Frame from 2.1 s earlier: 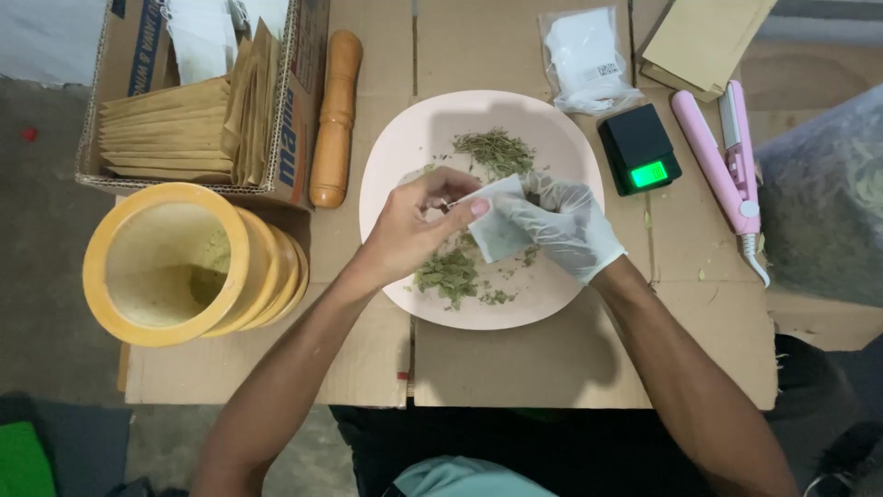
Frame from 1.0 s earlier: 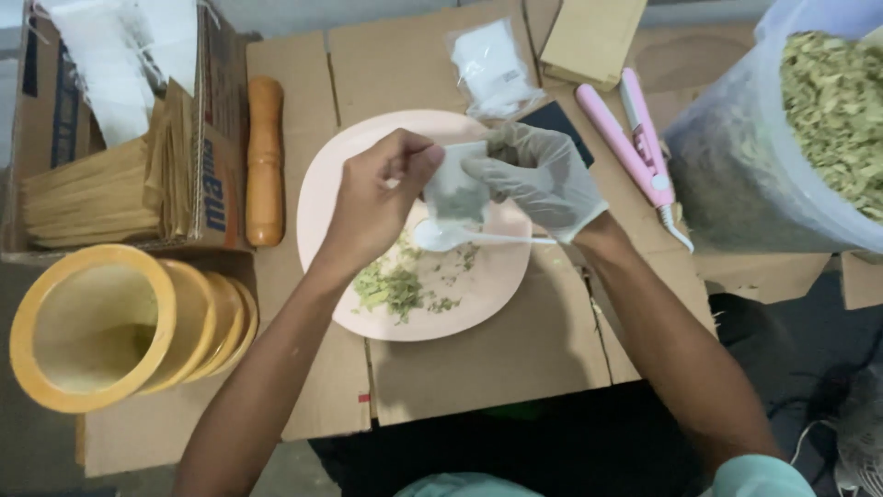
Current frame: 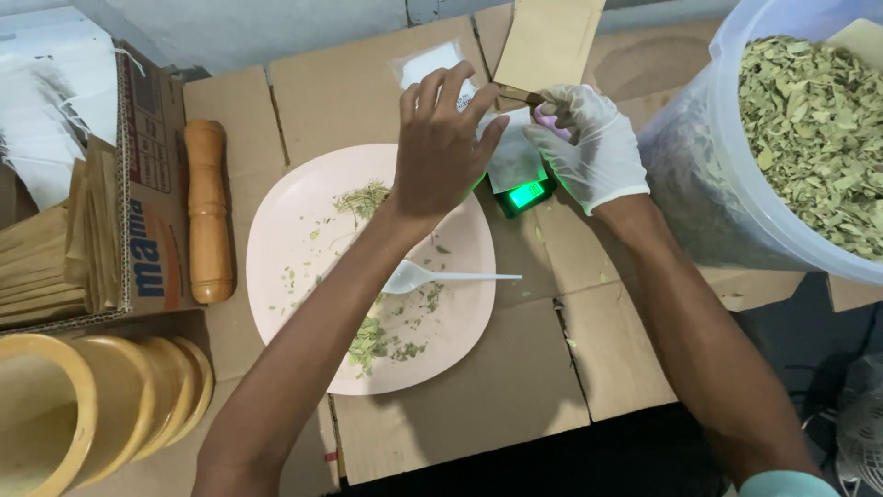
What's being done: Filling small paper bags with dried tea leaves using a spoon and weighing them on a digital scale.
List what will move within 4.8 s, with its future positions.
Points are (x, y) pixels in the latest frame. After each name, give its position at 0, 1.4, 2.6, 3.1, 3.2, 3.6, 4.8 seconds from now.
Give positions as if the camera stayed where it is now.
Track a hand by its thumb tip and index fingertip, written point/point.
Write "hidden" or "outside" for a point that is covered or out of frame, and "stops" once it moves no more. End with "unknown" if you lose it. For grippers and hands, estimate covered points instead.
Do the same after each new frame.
filled white tea bag: (513, 152) (109, 62) (93, 74) hidden hidden hidden hidden
clear plastic packet of empty tea bags: (432, 72) (432, 72) (432, 72) (432, 72) (432, 72) (455, 83) (445, 79)
left hand: (502, 115)/(491, 98) (43, 97)/outside (145, 168)/(21, 36) (190, 117)/(160, 33) (323, 124)/(319, 69) (467, 119)/(454, 110) (420, 95)/(450, 95)
right hand: (535, 130)/(538, 107) (233, 61)/(241, 35) (133, 85)/(132, 72) (340, 124)/(359, 124) (438, 126)/(439, 122) (492, 135)/(489, 129) (477, 118)/(484, 100)

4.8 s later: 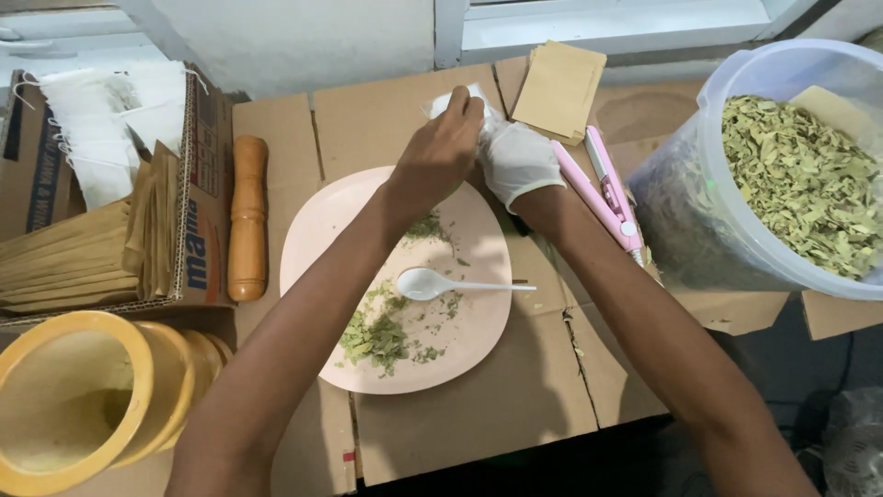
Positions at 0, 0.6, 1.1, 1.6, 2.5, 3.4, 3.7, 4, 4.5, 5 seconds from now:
empty white tea bag: hidden (496, 150) (407, 218) (384, 274) (412, 275) (412, 273) (405, 274) (410, 277) stops
left hand: (444, 124)/(470, 126) (470, 128)/(468, 137) (384, 214)/(373, 187) (366, 239)/(351, 222) (425, 283)/(416, 248) (395, 258)/(396, 251) (392, 254)/(393, 251) (399, 263)/(406, 242) (406, 273)/(430, 255) (403, 268)/(428, 269)
right hand: (487, 150)/(493, 135) (493, 143)/(507, 138) (429, 209)/(444, 192) (401, 279)/(403, 257) (425, 262)/(424, 263) (420, 257)/(419, 240) (410, 277)/(401, 252) (411, 277)/(412, 259) (415, 277)/(414, 258) (424, 295)/(412, 276)

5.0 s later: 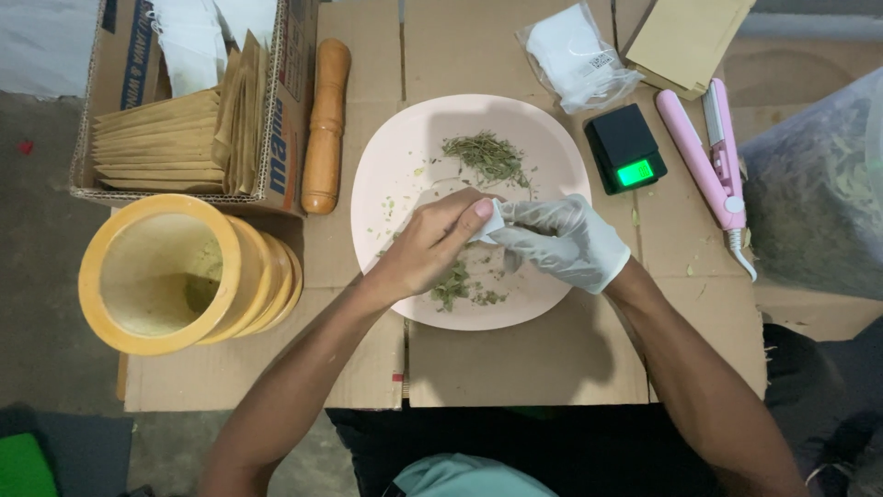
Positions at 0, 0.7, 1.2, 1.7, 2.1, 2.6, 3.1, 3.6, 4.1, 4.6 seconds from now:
empty white tea bag: (488, 221) (497, 225) (503, 235) (493, 231) (504, 233) (504, 238) (501, 234) (478, 217) (445, 178) (409, 171)
white plastic spoon: hidden hidden hidden hidden hidden hidden hidden hidden (519, 230) (505, 200)
left hand: (484, 205)/(504, 211) (495, 211)/(523, 187) (506, 227)/(529, 201) (484, 212)/(513, 202) (503, 222)/(518, 210) (510, 231)/(523, 216) (506, 222)/(521, 213) (506, 231)/(502, 177) (477, 191)/(455, 145) (438, 184)/(423, 130)
right hand: (495, 237)/(484, 216) (486, 255)/(479, 224) (491, 263)/(484, 236) (490, 263)/(483, 230) (489, 264)/(483, 228) (503, 266)/(495, 237) (488, 267)/(473, 239) (504, 230)/(497, 212) (528, 243)/(526, 205) (517, 218)/(508, 207)

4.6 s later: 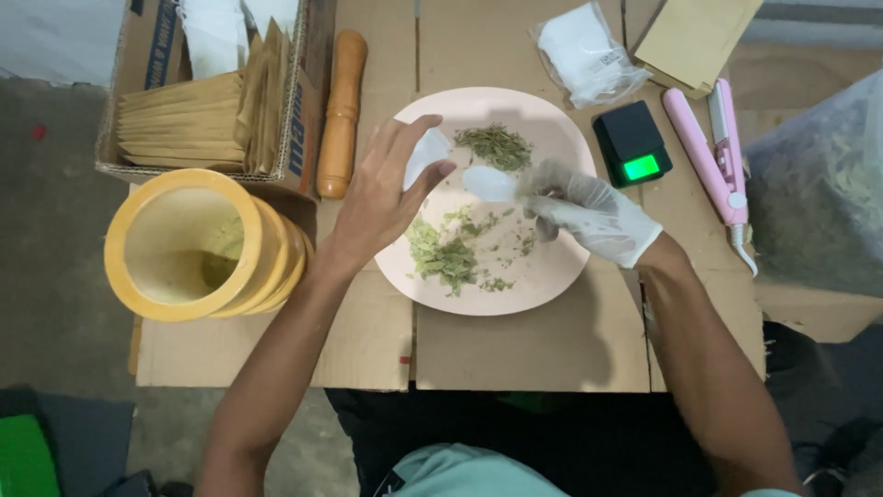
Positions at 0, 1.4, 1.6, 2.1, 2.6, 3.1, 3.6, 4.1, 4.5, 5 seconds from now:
empty white tea bag: (426, 156) (404, 153) (400, 149) (403, 150) (406, 152) (404, 150) (404, 151) (409, 157) stops
white plastic spoon: (516, 191) (463, 206) (491, 175) (492, 154) (462, 184) (455, 195) (501, 209) (526, 200) (561, 203) (563, 202)
left hand: (454, 169)/(442, 117) (429, 160)/(407, 117) (428, 157)/(405, 115) (428, 158)/(406, 117) (431, 159)/(409, 118) (429, 156)/(410, 118) (429, 157)/(409, 118) (432, 161)/(416, 127) stops
right hand: (528, 208)/(519, 197) (470, 227)/(465, 212) (488, 194)/(488, 172) (489, 165)/(499, 144) (463, 201)/(453, 177) (485, 212)/(476, 188) (514, 231)/(510, 211) (553, 214)/(537, 190) (590, 215)/(570, 195) (567, 224)/(556, 206)

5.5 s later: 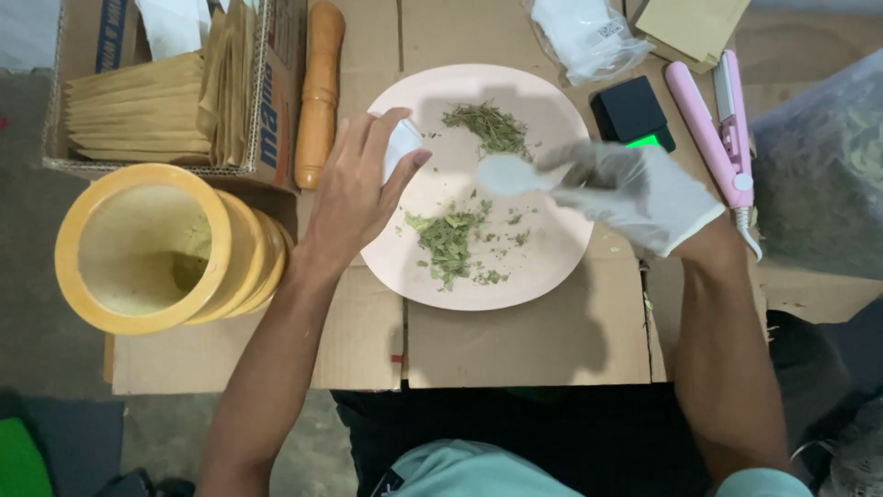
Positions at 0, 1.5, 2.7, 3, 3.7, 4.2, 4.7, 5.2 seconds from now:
white plastic spoon: (538, 181) (528, 188) (486, 248) (480, 247) (460, 204) (455, 215) (468, 211) (515, 186)
left hand: (422, 154)/(408, 118) (439, 168)/(420, 124) (426, 169)/(408, 123) (425, 167)/(407, 123) (426, 160)/(406, 115) (424, 160)/(404, 114) (424, 161)/(405, 116) (433, 169)/(414, 119)
right hand: (554, 199)/(551, 190) (523, 160)/(520, 181) (500, 251)/(477, 254) (492, 246)/(469, 246) (464, 215)/(457, 196) (461, 226)/(449, 210) (476, 212)/(472, 195) (525, 158)/(526, 173)

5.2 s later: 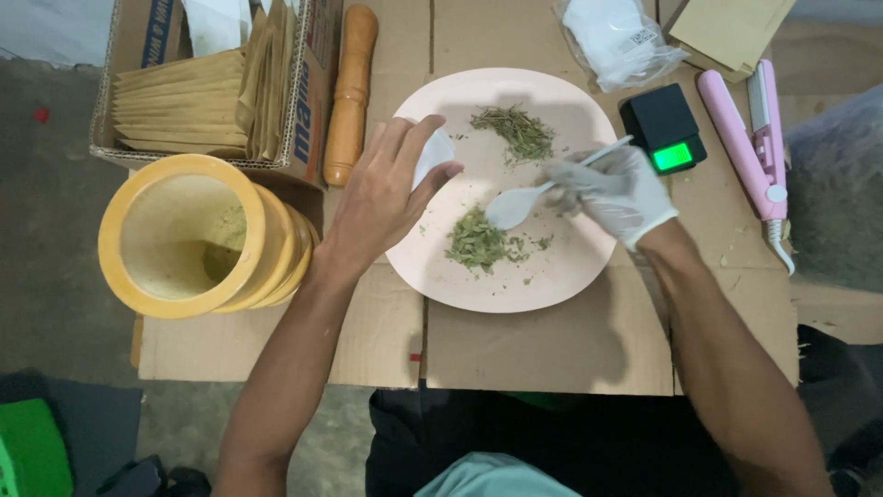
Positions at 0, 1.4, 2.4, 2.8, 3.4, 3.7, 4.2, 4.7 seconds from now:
empty white tea bag: (433, 155) (438, 159) (467, 178) (463, 171) (443, 157) stops
white plastic spoon: (541, 189) (514, 203) (536, 147) (533, 149) (483, 236) (499, 243) (516, 217) (507, 172)
left hand: (461, 169)/(444, 119) (467, 177)/(449, 123) (494, 200)/(477, 136) (489, 192)/(471, 126) (473, 176)/(452, 112) (473, 175)/(449, 111) stops
right hand: (553, 161)/(553, 176) (533, 142)/(528, 152) (540, 120)/(531, 139) (532, 155)/(534, 150) (482, 220)/(481, 217) (495, 219)/(491, 221) (511, 209)/(506, 213) (522, 159)/(526, 151)

